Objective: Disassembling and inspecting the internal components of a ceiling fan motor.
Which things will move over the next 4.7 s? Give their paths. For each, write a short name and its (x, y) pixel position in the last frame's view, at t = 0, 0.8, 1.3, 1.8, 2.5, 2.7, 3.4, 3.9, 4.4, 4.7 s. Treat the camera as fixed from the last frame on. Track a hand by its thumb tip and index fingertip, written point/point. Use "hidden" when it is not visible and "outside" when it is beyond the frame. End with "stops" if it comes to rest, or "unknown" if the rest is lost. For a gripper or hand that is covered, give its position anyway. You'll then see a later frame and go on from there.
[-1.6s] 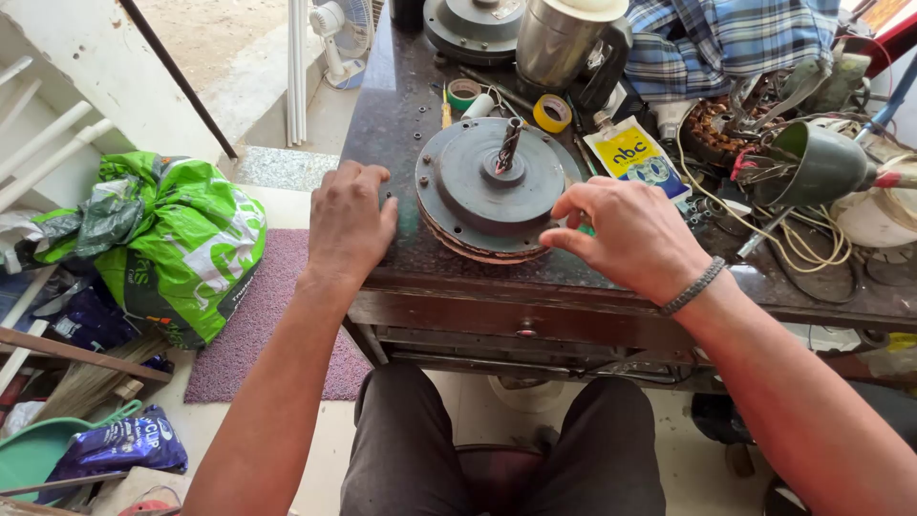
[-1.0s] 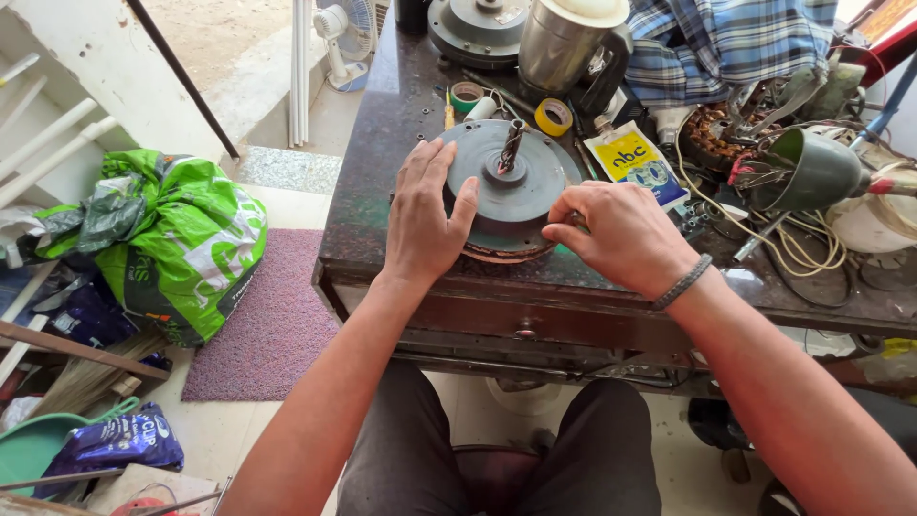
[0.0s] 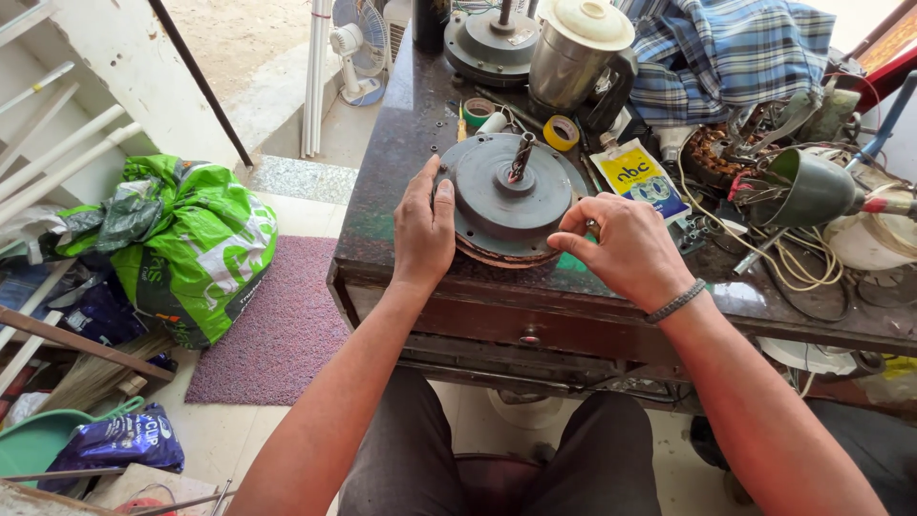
yellow screwdriver: (592, 226) (590, 227) (589, 228) (708, 278) (613, 98) (600, 99) (586, 103) (580, 89) (588, 93) (588, 95)
right hand: (554, 242)/(568, 234) (565, 245)/(560, 232) (562, 238)/(569, 230) (593, 251)/(602, 241) (669, 17)/(648, 39) (649, 32)/(634, 48) (606, 37)/(594, 53) (603, 33)/(595, 49) (589, 63)/(590, 33) (590, 74)/(592, 47)

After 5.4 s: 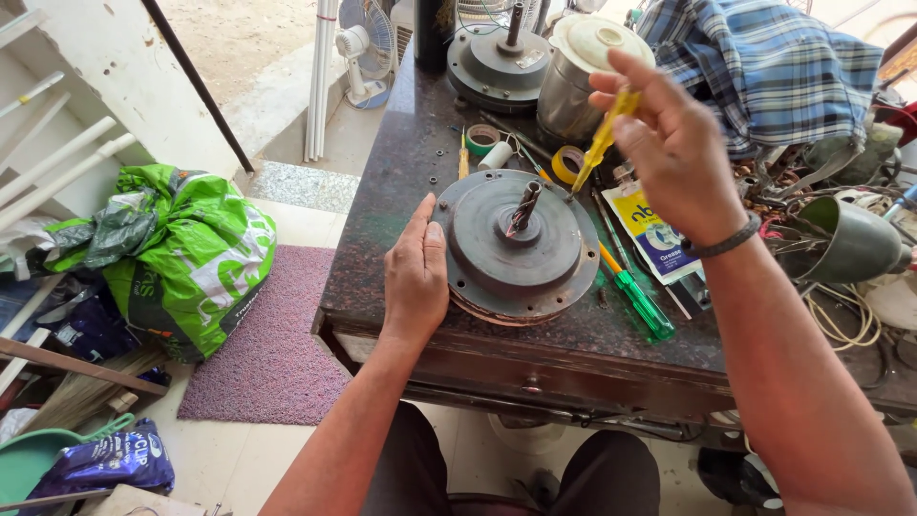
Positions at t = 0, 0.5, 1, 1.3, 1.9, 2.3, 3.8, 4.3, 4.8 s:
yellow screwdriver: (603, 138) (608, 146) (608, 137) (606, 138) (609, 142) (610, 137) (603, 193) stops
right hand: (609, 117)/(607, 58) (606, 127)/(609, 89) (612, 112)/(614, 62) (611, 111)/(613, 68) (611, 116)/(620, 78) (617, 114)/(620, 59) (568, 206)/(593, 204) (577, 210)/(575, 190) (579, 207)/(578, 195)

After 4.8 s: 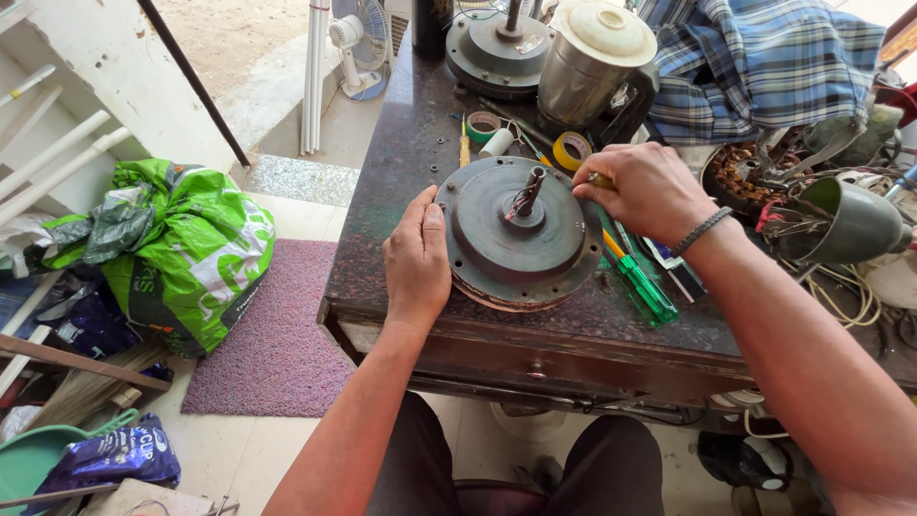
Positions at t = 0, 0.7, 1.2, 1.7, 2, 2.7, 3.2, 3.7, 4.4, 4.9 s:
yellow screwdriver: (602, 181) (606, 181) (605, 181) (607, 183) (623, 171) (621, 283) (652, 119) (606, 122) (584, 145) (590, 112)
small dark screw: (573, 188) (574, 185) (574, 186) (576, 187) (581, 209) (593, 261) (602, 297) stops
right hand: (580, 194)/(580, 183) (579, 193)/(576, 177) (579, 192)/(584, 181) (580, 193)/(582, 179) (595, 177)/(587, 166) (611, 297)/(607, 283) (656, 81)/(671, 54) (609, 81)/(630, 62) (632, 36)/(603, 83) (601, 57)/(590, 46)

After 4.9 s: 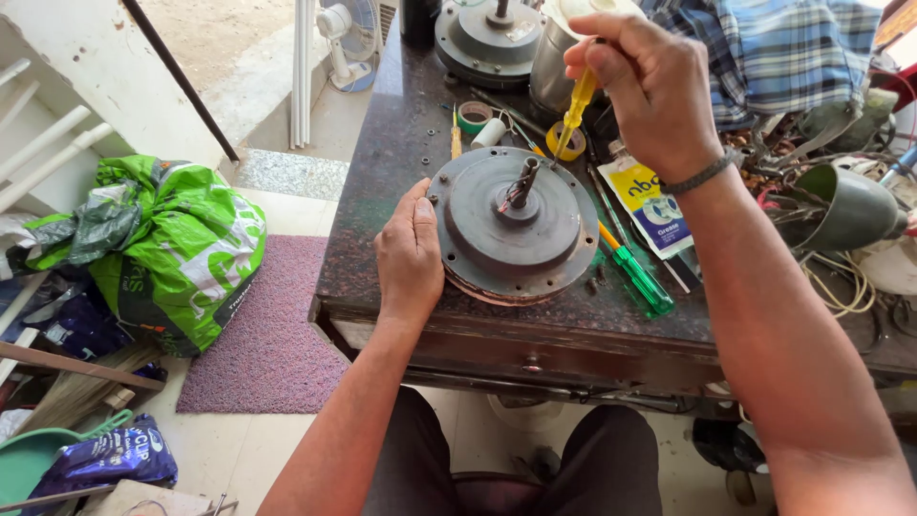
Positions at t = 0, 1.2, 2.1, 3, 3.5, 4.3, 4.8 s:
left hand: (421, 200)/(425, 182) (420, 200)/(424, 181) (437, 174)/(443, 169) (426, 177)/(433, 168) stops
right hand: (589, 44)/(578, 33) (589, 65)/(590, 16) (578, 75)/(588, 40) (593, 64)/(599, 19) (566, 67)/(573, 12) (575, 73)/(582, 33) (595, 64)/(599, 9)

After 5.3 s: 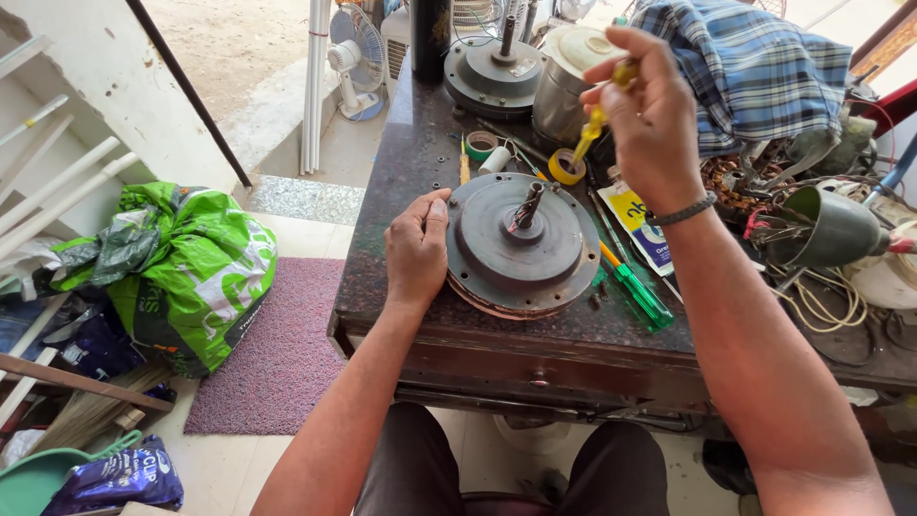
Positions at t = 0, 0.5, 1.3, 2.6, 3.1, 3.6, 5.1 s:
yellow screwdriver: (596, 122) (571, 171) (572, 178) (573, 183) (573, 182) (569, 180) (711, 158)
right hand: (613, 96)/(607, 48) (548, 188)/(559, 179) (554, 192)/(553, 181) (561, 192)/(550, 185) (559, 195)/(554, 186) (564, 191)/(552, 186) (759, 107)/(764, 73)

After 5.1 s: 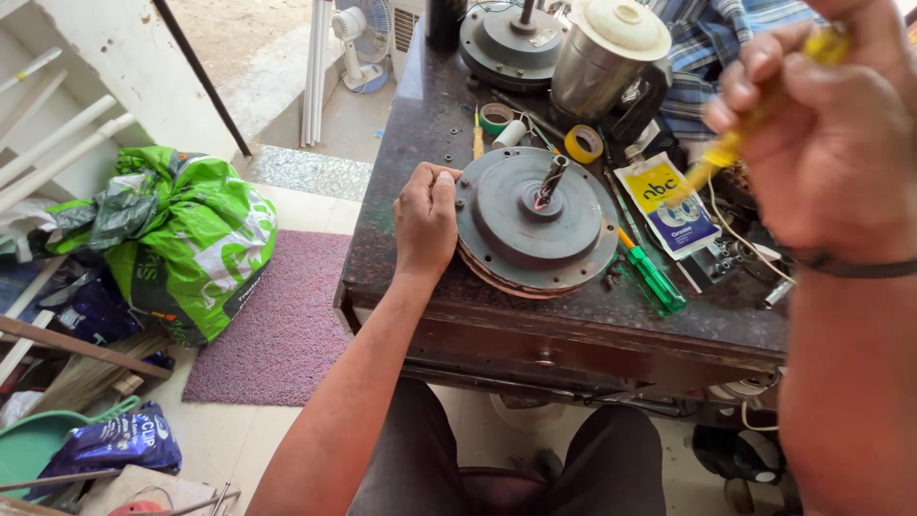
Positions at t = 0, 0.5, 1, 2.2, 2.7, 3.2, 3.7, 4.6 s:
yellow screwdriver: (745, 132) (475, 137) (470, 133) (457, 130) (469, 137) (463, 136) (466, 129) (473, 123)
left hand: (443, 173)/(455, 179) (444, 176)/(457, 168) (446, 177)/(457, 169) (444, 179)/(455, 170) (444, 180)/(454, 172) (442, 180)/(454, 172) (442, 179)/(453, 162) (453, 188)/(463, 172)
right hand: (803, 77)/(810, 40) (468, 88)/(486, 82) (472, 90)/(471, 79) (458, 60)/(452, 51) (456, 86)/(457, 54) (459, 95)/(451, 37) (467, 87)/(456, 48) (476, 87)/(463, 37)

